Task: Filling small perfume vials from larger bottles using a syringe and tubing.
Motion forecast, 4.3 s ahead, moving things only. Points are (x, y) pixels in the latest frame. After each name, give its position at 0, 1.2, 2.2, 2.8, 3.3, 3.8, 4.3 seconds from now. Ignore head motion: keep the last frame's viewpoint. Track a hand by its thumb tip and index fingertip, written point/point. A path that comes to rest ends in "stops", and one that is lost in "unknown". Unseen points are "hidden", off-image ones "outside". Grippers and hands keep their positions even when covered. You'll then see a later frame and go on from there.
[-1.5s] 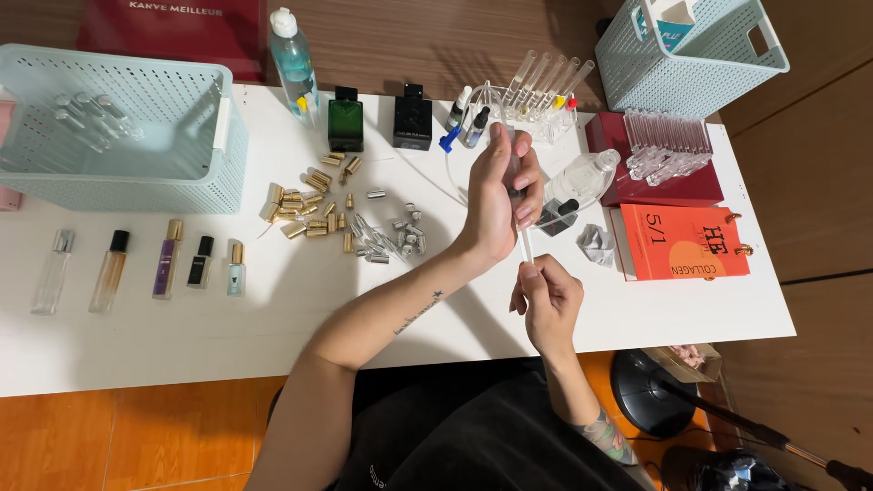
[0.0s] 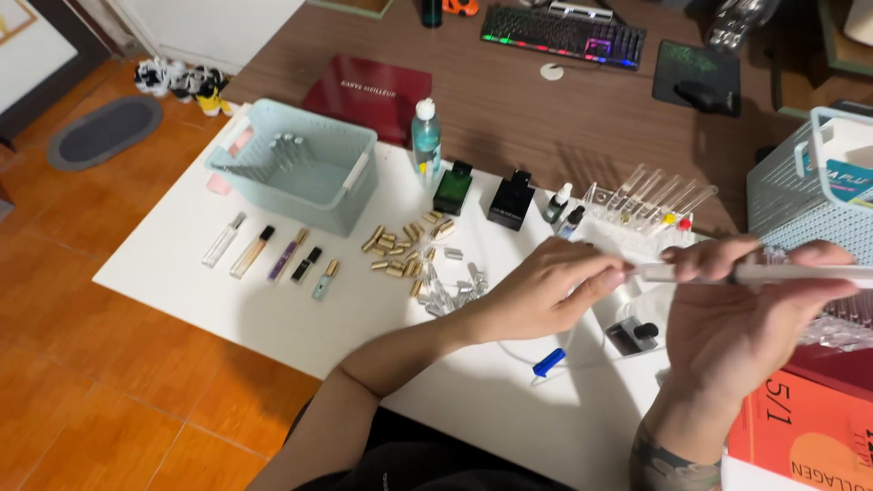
clear plastic syringe: (757, 273) (751, 279) (718, 284) (703, 290) (697, 304) (626, 304) (560, 312)
clear tubing with blue clamp: (548, 363) (553, 334) (553, 342) (551, 344) (546, 358) (550, 308) (547, 291)
left hand: (620, 280)/(628, 255) (633, 291)/(635, 296) (616, 291)/(617, 303) (611, 297)/(611, 312) (601, 300)/(596, 328) (548, 214)/(556, 235) (491, 168)/(507, 176)
right hand: (820, 299)/(775, 275) outside/(787, 317) (813, 269)/(748, 307) (798, 269)/(741, 313) (828, 291)/(745, 326) (601, 313)/(606, 292) (541, 327)/(546, 295)

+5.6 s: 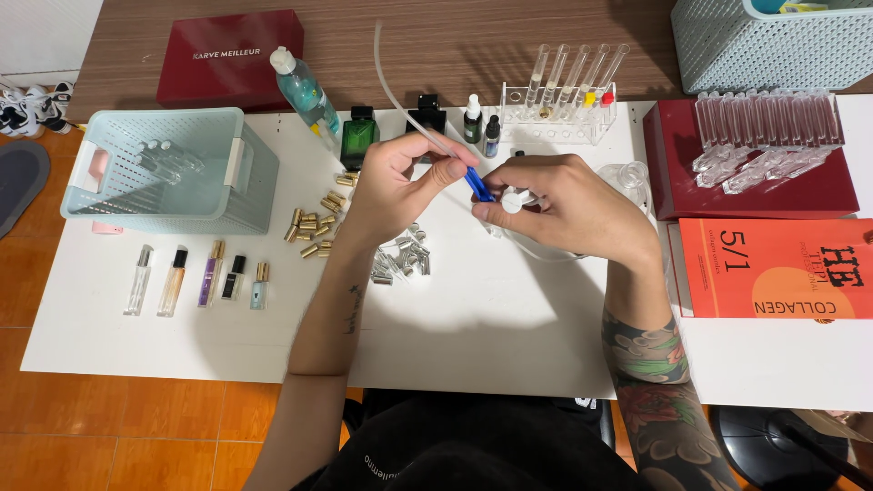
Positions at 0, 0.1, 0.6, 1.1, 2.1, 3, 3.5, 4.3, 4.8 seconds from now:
clear plastic syringe: (518, 199) (516, 198) (505, 183) (634, 123) (739, 128) (742, 122) (760, 130) (745, 117) (690, 132)
clear tubing with blue clamp: (477, 185) (475, 185) (485, 200) (464, 188) (448, 229) (441, 232) (443, 230) (441, 227) (439, 224)
left hand: (465, 166)/(469, 162) (463, 164)/(465, 162) (461, 162)/(468, 163) (460, 161)/(475, 158) (452, 213)/(461, 193) (450, 215)/(458, 198) (450, 215)/(458, 199) (447, 211)/(443, 178) (433, 205)/(427, 180)
right hand: (480, 217)/(488, 198) (476, 213)/(485, 194) (463, 180)/(481, 186) (601, 132)/(599, 118) (740, 108)/(729, 122) (847, 89)/(819, 101) (798, 202)/(762, 207) (862, 102)/(765, 120) (776, 95)/(698, 146)

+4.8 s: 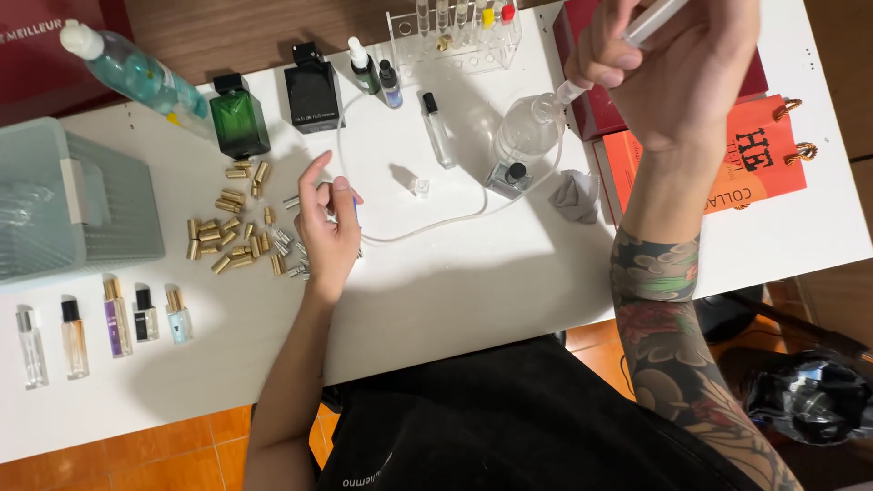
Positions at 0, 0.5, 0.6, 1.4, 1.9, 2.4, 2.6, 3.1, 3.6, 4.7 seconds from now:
clear plastic syringe: (630, 38) (628, 33) (624, 32) (636, 34) (644, 36) (661, 25) (630, 42) (534, 90) (517, 100) (491, 107)
clear tubing with blue clamp: (355, 211) (356, 213) (357, 212) (378, 265) stops
small clear glass vial: (417, 185) (417, 185) (417, 185) (417, 185) (434, 174) (424, 170) (428, 173) (418, 191) stops
left hand: (344, 182)/(327, 153) (365, 188)/(357, 168) (367, 190)/(360, 172) (420, 215)/(405, 168) (439, 196)/(434, 171) (439, 197)/(428, 143) (443, 197)/(431, 143) (436, 210)/(423, 168) (438, 215)/(428, 173) (443, 214)/(425, 181)
right hand: outside/(642, 57) outside/(624, 57) outside/(622, 55) unknown

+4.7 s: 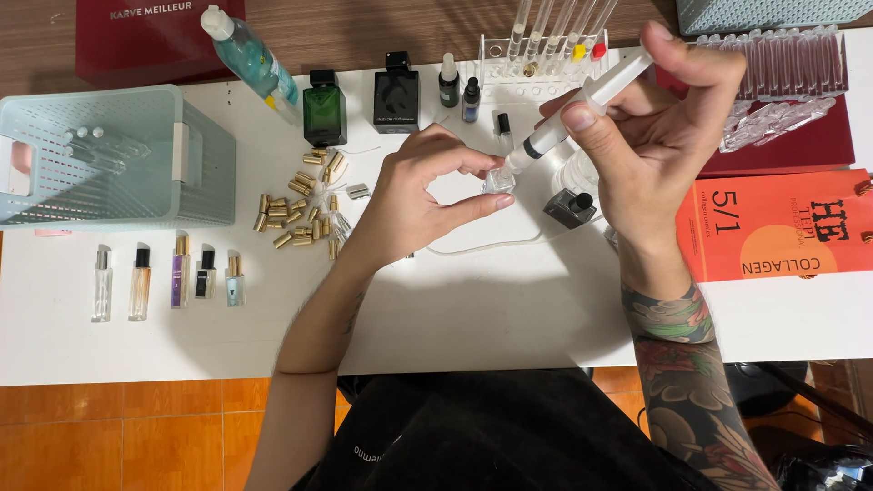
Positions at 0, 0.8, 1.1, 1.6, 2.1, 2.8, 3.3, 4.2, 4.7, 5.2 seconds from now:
clear plastic syringe: (576, 113) (551, 134) (624, 95) (698, 82) (694, 89) (609, 109) (534, 135) (516, 182) (517, 178) (682, 113)
clear tubing with blue clamp: (434, 250) (434, 250) (434, 250) (434, 250) (407, 215) (411, 209) (390, 193) (394, 204) (407, 203) (432, 166)
small clear glass vial: (499, 180) (498, 180) (492, 195) (476, 198) stops
left hand: (506, 207)/(496, 173) (504, 206)/(491, 174) (497, 208)/(499, 184) (473, 211)/(483, 181) (437, 145)/(433, 128) (442, 138)/(428, 131) (432, 147)/(429, 141) (436, 166)/(430, 174) (431, 164)/(435, 171) (449, 150)/(464, 164)
right hand: (575, 108)/(655, 70) (574, 111)/(620, 89) (650, 79)/(699, 24) (749, 75)/(788, 19) (739, 80)/(782, 25) (636, 97)/(693, 76) (525, 149)/(533, 114) (508, 193)/(509, 163) (509, 192)/(509, 162) (666, 120)/(702, 102)

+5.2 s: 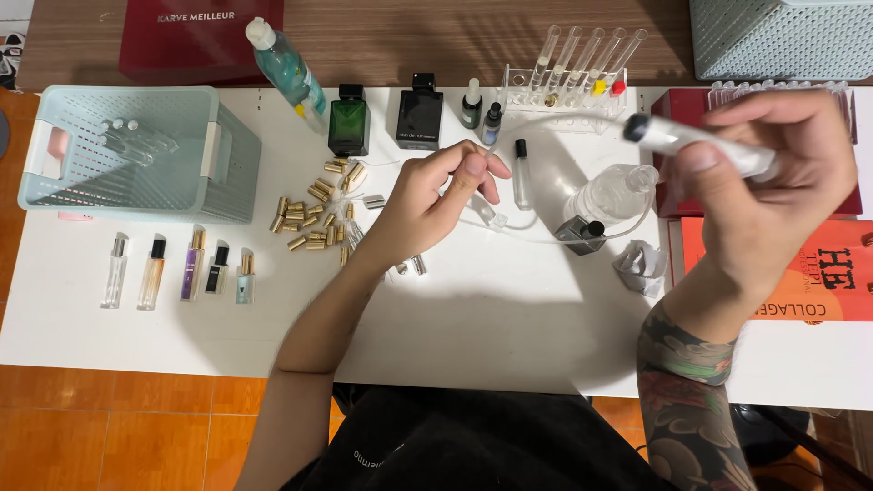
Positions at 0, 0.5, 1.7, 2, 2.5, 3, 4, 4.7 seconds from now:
clear plastic syringe: (700, 146) (739, 126) (733, 143) (572, 193) (486, 190) (478, 222) (467, 231) (507, 210)
clear tubing with blue clamp: (480, 170) (494, 161) (495, 178) (428, 218) (384, 171) (411, 167) (379, 151) (376, 171)
left hand: (481, 163)/(492, 178) (487, 167)/(497, 179) (496, 241)/(486, 178) (538, 231)/(551, 167) (445, 173)/(496, 179) (430, 171)/(469, 200) (402, 150)/(442, 183) (434, 153)/(485, 170)
right hand: (685, 151)/(718, 137) (761, 111)/(774, 120) (764, 131)/(763, 131) (591, 184)/(595, 166) (517, 219)/(525, 228) (498, 266)/(505, 267) (493, 286)/(504, 297) (573, 286)/(558, 303)

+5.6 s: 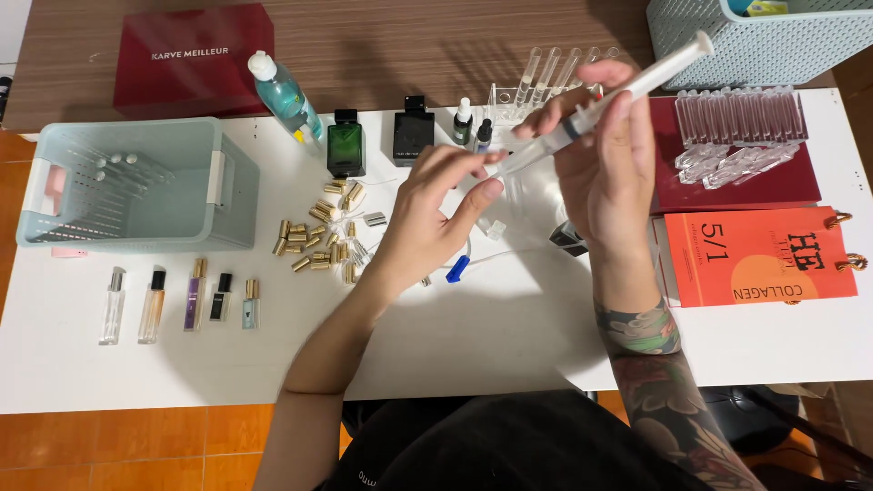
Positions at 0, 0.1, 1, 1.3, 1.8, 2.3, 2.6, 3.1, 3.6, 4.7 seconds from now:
clear plastic syringe: (593, 116) (586, 116) (602, 139) (594, 144) (591, 153) (599, 171) (602, 181) (549, 199) (462, 240) (481, 210)
clear tubing with blue clamp: (457, 269) (458, 268) (456, 255) (456, 255) (459, 256) (470, 256) (471, 259) (455, 252) (432, 215) (445, 191)
left hand: (495, 184)/(494, 162) (496, 185)/(493, 176) (502, 202)/(510, 198) (503, 205)/(514, 199) (505, 207)/(507, 195) (504, 221)/(517, 223) (504, 228)/(520, 238) (422, 166)/(444, 173) (283, 130)/(315, 115) (436, 177)/(442, 170)
right hand: (631, 98)/(589, 84) (623, 97)/(577, 88) (704, 86)/(631, 162) (688, 82)/(633, 170) (672, 92)/(633, 157) (702, 104)/(637, 173) (743, 120)/(645, 178) (502, 233)/(510, 180) (456, 258)/(443, 238) (453, 227)/(455, 200)

